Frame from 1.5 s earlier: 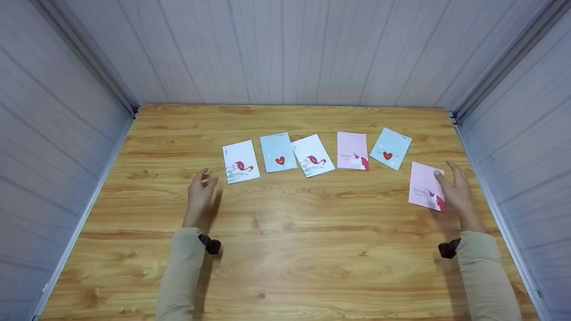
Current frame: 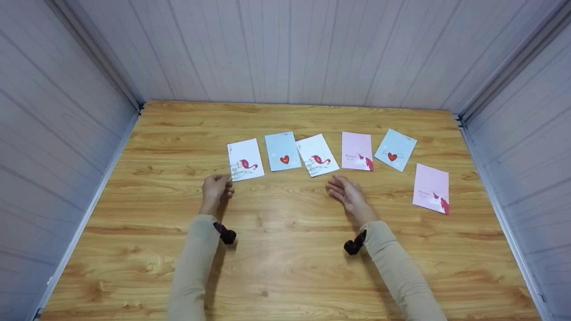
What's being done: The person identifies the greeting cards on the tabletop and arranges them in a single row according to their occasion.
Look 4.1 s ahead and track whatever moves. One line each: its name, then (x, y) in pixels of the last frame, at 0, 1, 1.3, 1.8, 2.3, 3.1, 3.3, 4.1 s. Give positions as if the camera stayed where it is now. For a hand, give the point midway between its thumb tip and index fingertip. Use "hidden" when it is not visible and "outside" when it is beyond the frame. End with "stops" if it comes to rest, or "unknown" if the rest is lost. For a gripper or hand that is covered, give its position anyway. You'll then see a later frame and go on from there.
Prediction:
right hand: (332, 175) (270, 175) (267, 173) (263, 173) (260, 176) (261, 171) (262, 173) (260, 178)

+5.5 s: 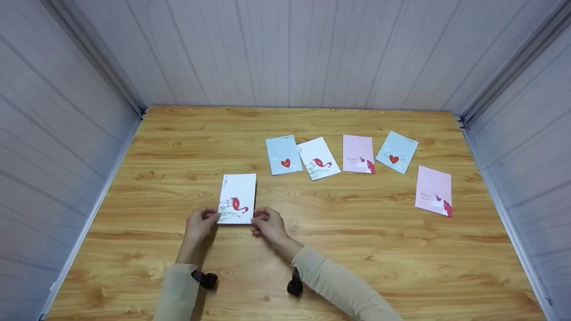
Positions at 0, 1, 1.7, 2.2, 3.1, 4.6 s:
white flamingo greeting card: (237, 198) (218, 207) (215, 210) stops
left hand: (215, 211) (195, 218) (192, 222) (191, 221) (198, 209) (287, 198)
right hand: (249, 215) (229, 223) (227, 227) (227, 226) (241, 219) (328, 191)

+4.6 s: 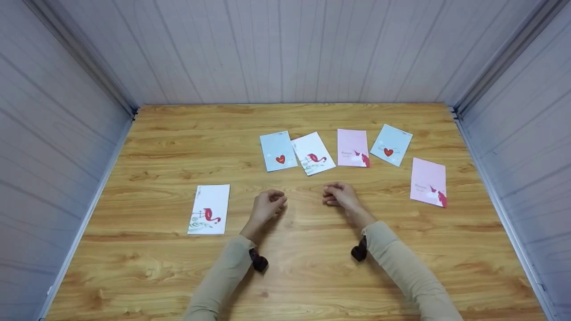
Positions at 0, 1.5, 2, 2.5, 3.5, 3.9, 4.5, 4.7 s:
white flamingo greeting card: (313, 153) (313, 153) (313, 154) (316, 153) (312, 158) (311, 163) (300, 172) (298, 174)
left hand: (282, 194) (305, 171) (304, 169) (304, 171) (295, 176) (291, 181) (280, 191) (278, 194)
right hand: (323, 185) (332, 165) (331, 165) (332, 166) (329, 173) (326, 179) (315, 190) (313, 193)

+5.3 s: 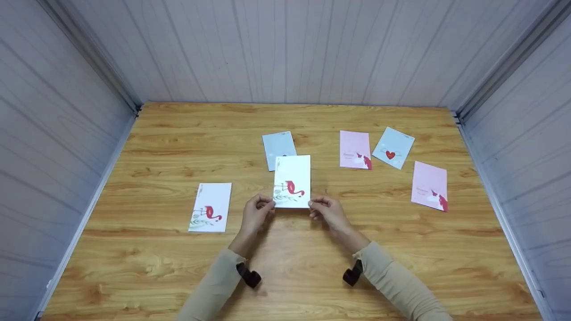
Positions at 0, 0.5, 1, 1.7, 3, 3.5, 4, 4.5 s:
white flamingo greeting card: (292, 181) (283, 188) (272, 195) (252, 202) (246, 205) stops
left hand: (270, 200) (260, 206) (250, 214) (230, 222) (223, 224) (223, 225) (222, 224) (226, 216)
right hand: (306, 201) (296, 208) (286, 215) (266, 218) (259, 222) (260, 224) (261, 223) (276, 212)

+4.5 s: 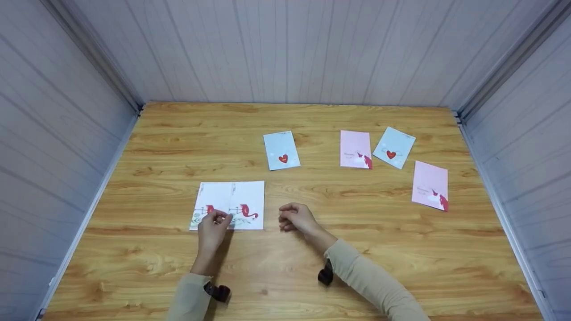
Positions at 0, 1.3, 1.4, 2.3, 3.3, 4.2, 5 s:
blue greeting card with red heart: (281, 150) (281, 150) (281, 150) (281, 150) (282, 150) (292, 155) (301, 174)
left hand: (226, 215) (263, 174) (264, 173) (268, 167) (267, 168) (277, 170) (283, 191)
right hand: (277, 211) (312, 181) (312, 179) (308, 167) (298, 166) (306, 169) (315, 184)

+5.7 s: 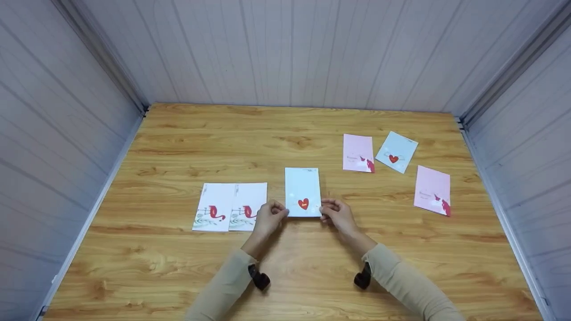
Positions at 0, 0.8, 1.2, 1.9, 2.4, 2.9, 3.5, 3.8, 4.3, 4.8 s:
blue greeting card with red heart: (303, 192) (299, 205) (297, 207) stops
left hand: (283, 209) (278, 221) (277, 223) (276, 224) (275, 225) (274, 226) (277, 221) (286, 217) (309, 215) (331, 208)
right hand: (318, 203) (314, 216) (312, 218) (311, 219) (311, 219) (310, 219) (315, 218) (325, 215) (347, 210) (372, 204)

